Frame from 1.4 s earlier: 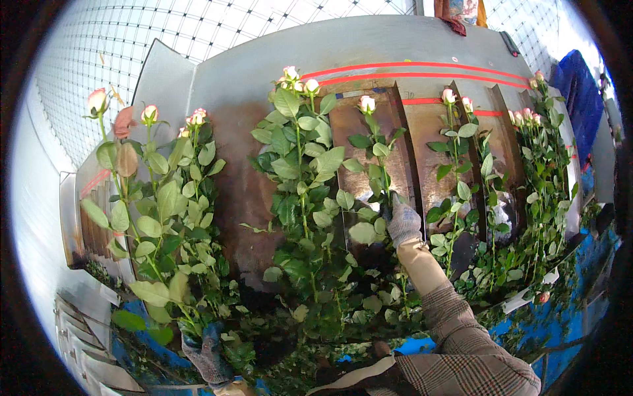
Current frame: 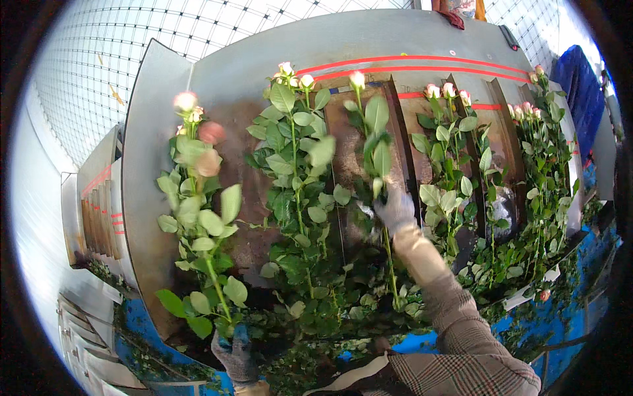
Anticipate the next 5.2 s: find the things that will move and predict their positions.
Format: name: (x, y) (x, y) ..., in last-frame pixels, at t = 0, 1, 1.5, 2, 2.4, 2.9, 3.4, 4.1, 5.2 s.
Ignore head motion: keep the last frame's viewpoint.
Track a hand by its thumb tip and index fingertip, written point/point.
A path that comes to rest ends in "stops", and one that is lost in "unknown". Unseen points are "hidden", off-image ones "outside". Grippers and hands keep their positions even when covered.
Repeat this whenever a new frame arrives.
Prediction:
pink rose with reddish leaves: (203, 218) (353, 180) (371, 191) (509, 170) (504, 182) hidden hidden hidden hidden
pale pink rose stem: (376, 173) (450, 174) hidden hidden hidden hidden hidden hidden hidden
small bunch of pink roses: (181, 193) (181, 193) (181, 193) (181, 193) (181, 193) (197, 211) (201, 207) (183, 201) (164, 191)
left hand: (238, 331)/(220, 326) (374, 260)/(365, 255) (383, 296)/(379, 291) (332, 268)/(327, 258) (271, 300)/(268, 288) (216, 278)/(190, 262) (224, 276)/(206, 268) (230, 291)/(228, 278) (261, 331)/(235, 328)
right hand: (376, 200)/(387, 180) (461, 241)/(481, 216) (372, 254)/(376, 235) (509, 213)/(520, 192) (504, 234)/(514, 213) (518, 205)/(522, 192) (419, 257)/(420, 224) (205, 226)/(209, 214) (393, 256)/(407, 231)

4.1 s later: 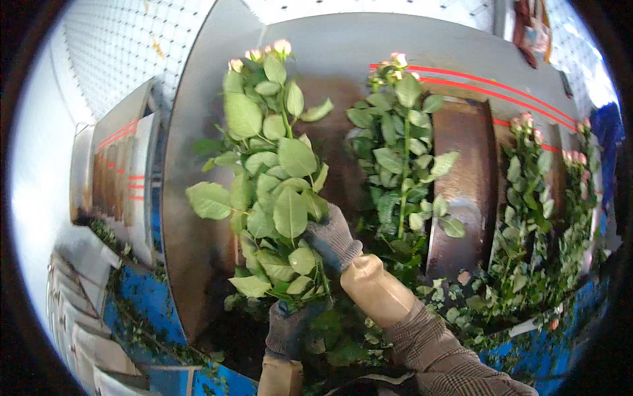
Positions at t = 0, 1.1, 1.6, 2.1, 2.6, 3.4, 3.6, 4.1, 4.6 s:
small bunch of pink roses: (272, 183) (257, 166) (327, 152) (445, 166) (432, 165) (376, 209) (151, 183) (193, 215) (323, 199)
small-budded pale rose stem: hidden (448, 180) (429, 175) hidden hidden (447, 186) stops
long pink rose stem: hidden hidden hidden hidden (450, 138) (489, 185) (472, 190) (470, 184) (428, 187)
left hand: (316, 301)/(310, 284) (344, 346)/(307, 342) (379, 324)/(355, 309) (437, 324)/(427, 306) (432, 304)/(420, 284) outside/(336, 377) (300, 386)/(267, 372) (330, 366)/(297, 351) (382, 314)/(370, 295)
right hand: (295, 219)/(297, 203) (459, 270)/(477, 249) (432, 280)/(439, 257) (487, 229)/(485, 195) (438, 236)/(452, 209) (477, 230)/(491, 208) (456, 249)/(472, 225) (462, 256)/(478, 230) (423, 287)/(446, 247)

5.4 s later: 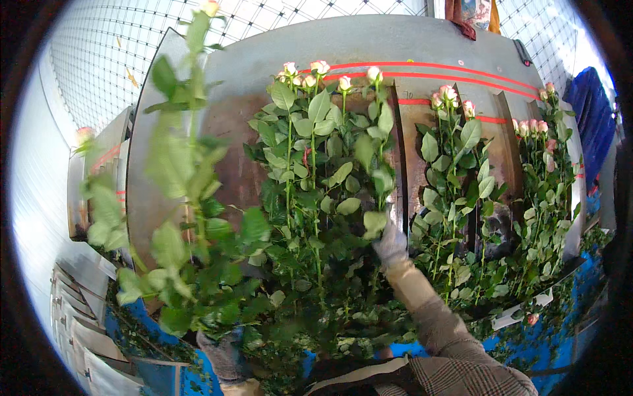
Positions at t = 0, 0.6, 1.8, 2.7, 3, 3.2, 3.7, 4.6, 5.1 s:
small bunch of pink roses: (180, 203) (167, 201) hidden hidden hidden hidden hidden hidden hidden
large leafy bunch of pink roses: (297, 173) (297, 173) (297, 173) (297, 173) (297, 173) (297, 173) (291, 173) (276, 143) (442, 273)
pale pink rose stem: (196, 158) (179, 159) (396, 169) (390, 164) (390, 164) (390, 164) (390, 164) (390, 164) hidden
short pink rose stem: (119, 238) (115, 249) (231, 180) (412, 186) (416, 183) (445, 159) (440, 182) (440, 182) hidden
left hand: (223, 329)/(207, 320) (226, 323)/(210, 311) (280, 312)/(252, 297) (358, 314)/(340, 286) (329, 303)/(303, 282) (308, 285)/(275, 264) (313, 246)/(273, 225) (295, 268)/(284, 245) (433, 324)/(437, 288)
right hand: (372, 237)/(389, 208) (373, 261)/(397, 223) (396, 244)/(403, 218) (416, 242)/(431, 219) (419, 242)/(437, 219) (460, 233)/(475, 207) (477, 234)/(489, 214) (265, 209)/(274, 190) (448, 372)/(500, 342)

